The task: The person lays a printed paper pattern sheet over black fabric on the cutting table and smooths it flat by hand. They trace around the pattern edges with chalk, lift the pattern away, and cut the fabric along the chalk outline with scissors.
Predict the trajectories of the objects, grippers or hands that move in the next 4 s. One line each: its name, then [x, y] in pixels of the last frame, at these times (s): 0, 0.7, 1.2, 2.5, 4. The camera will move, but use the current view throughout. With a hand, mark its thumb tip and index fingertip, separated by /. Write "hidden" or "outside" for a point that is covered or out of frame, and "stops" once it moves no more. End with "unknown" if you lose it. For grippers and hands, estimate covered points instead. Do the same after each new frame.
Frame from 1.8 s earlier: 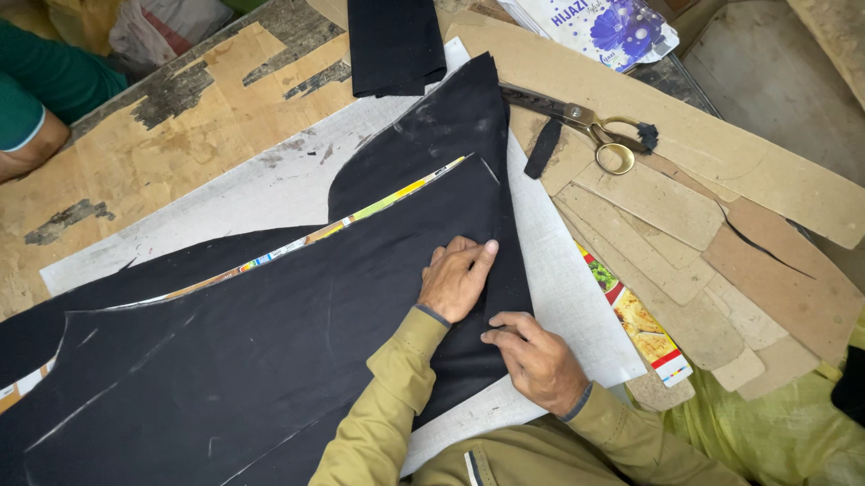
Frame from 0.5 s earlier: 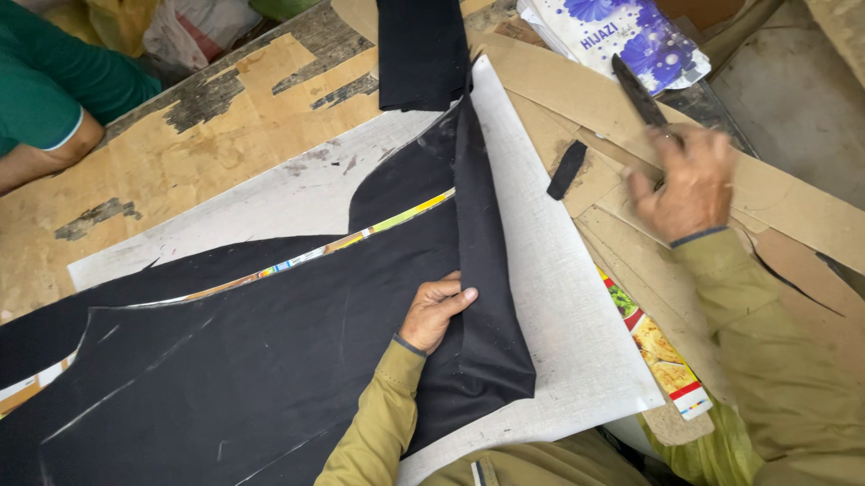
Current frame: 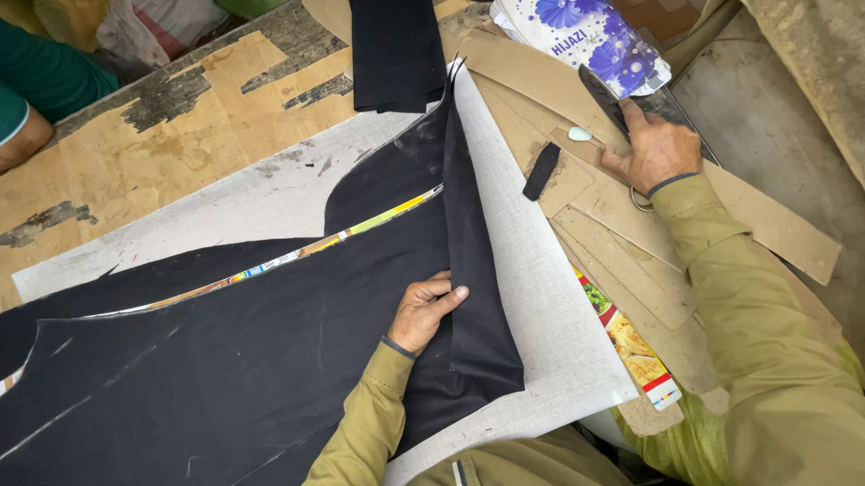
black cut trouser panel: [216, 378] [217, 393] [213, 381] [213, 381] [120, 448]
brass-handled tailor scissors: [624, 128] [637, 98] [653, 134] stops
pale blue tailor's chalk: [578, 134] [593, 136] [539, 207] [576, 251] hidden
curved brown cardboard strip: [543, 78] [556, 59] [569, 62] stops
left hand: [465, 291]/[473, 294] [499, 294]/[501, 280] [521, 291]/[500, 224] [520, 293]/[483, 211] outside
right hand: [606, 151]/[626, 100] [600, 132]/[601, 131] [542, 204]/[540, 195] [573, 256]/[580, 251] [282, 361]/[285, 334]

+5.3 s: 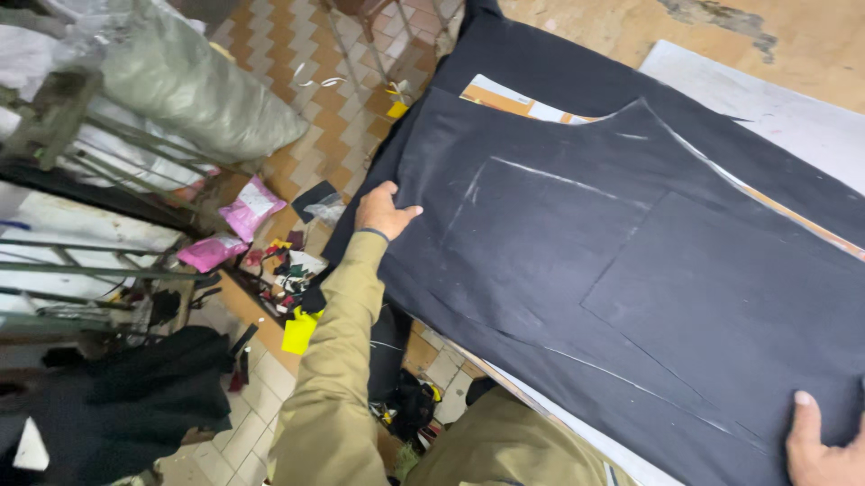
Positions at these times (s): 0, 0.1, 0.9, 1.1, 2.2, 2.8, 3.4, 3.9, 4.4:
black cut trouser panel: [635, 270] [642, 268] [676, 319] [800, 285] outside outside stops
printed paper pattern sheet: [757, 197] [757, 197] [757, 197] [757, 197] [757, 197] [757, 197] [757, 197] [757, 197] [704, 284]
left hand: [423, 208]/[399, 187] [435, 206]/[419, 181] [644, 279]/[641, 239] [793, 428]/[801, 325] [711, 430]/[715, 385] [723, 480]/[733, 418] [728, 477]/[738, 419] [732, 479]/[743, 420] [671, 244]/[665, 196]

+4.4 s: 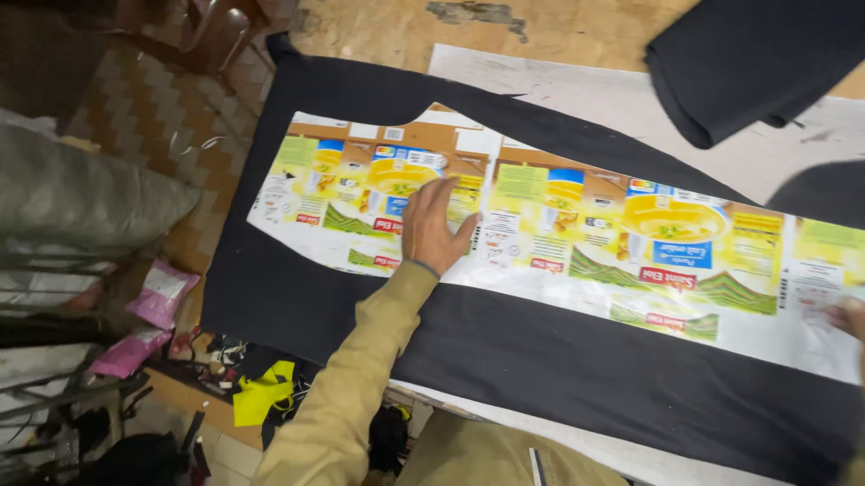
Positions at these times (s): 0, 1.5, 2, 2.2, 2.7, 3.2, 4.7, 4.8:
printed paper pattern sheet: [554, 236] [533, 221] stops
pale blue tailor's chalk: hidden [454, 102] [587, 159] [652, 177] [852, 226] outside hidden [548, 166]
left hand: [479, 217]/[457, 178] [485, 178]/[440, 124] [487, 179]/[443, 124] [487, 180]/[445, 126] [486, 186]/[450, 129] [476, 187]/[442, 132] [362, 235]/[328, 168] [360, 238]/[328, 165]
right hand: [779, 282]/[791, 262] [451, 110]/[442, 96] [588, 169]/[581, 155] [652, 184]/[646, 173] [856, 231]/[852, 218] outside [631, 208]/[629, 197] [548, 171]/[542, 162]

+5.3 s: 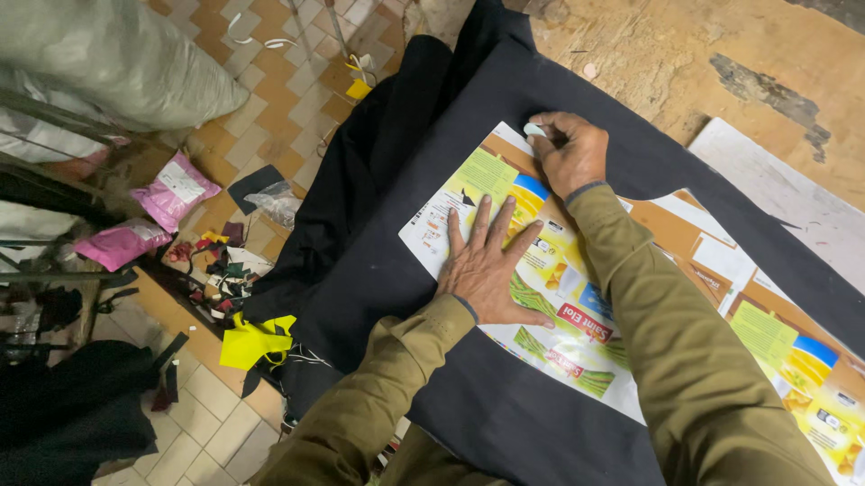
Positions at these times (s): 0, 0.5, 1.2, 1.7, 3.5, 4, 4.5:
printed paper pattern sheet: [750, 358] [750, 358] [750, 358] [750, 358] [723, 363] [716, 349] [718, 351]
pale blue tailor's chalk: [535, 131] [514, 122] [640, 195] [654, 198] hidden hidden hidden
right hand: [532, 138]/[535, 118] [515, 128]/[515, 114] [641, 201]/[639, 189] [657, 207]/[654, 196] unknown

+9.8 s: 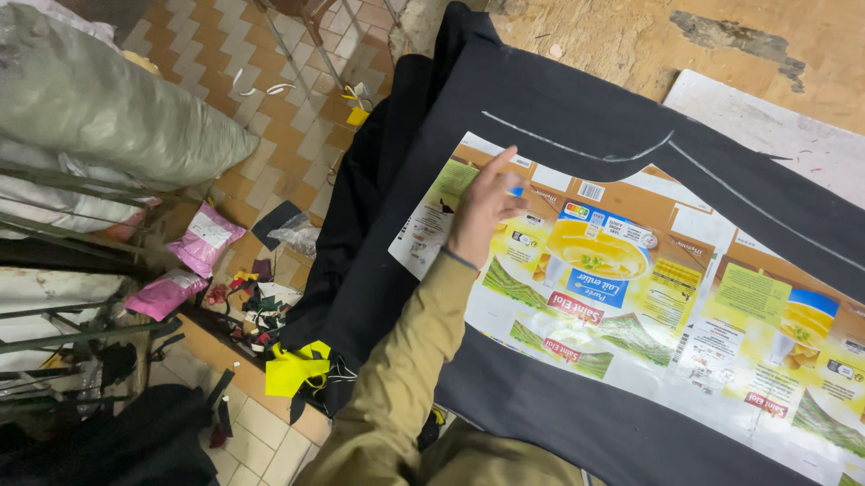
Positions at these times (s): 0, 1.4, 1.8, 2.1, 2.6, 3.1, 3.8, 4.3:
printed paper pattern sheet: [723, 331] [741, 328] [747, 361] [742, 340] [613, 266] stops
pale blue tailor's chalk: hidden hidden outside [775, 402] [504, 244] [482, 203] [456, 153] [522, 137]
left hand: [505, 184]/[513, 151] [494, 310]/[446, 249] [501, 321]/[449, 254] [506, 312]/[453, 237] [507, 312]/[462, 237] [511, 311]/[469, 256] [504, 307]/[463, 235] [472, 288]/[461, 232]

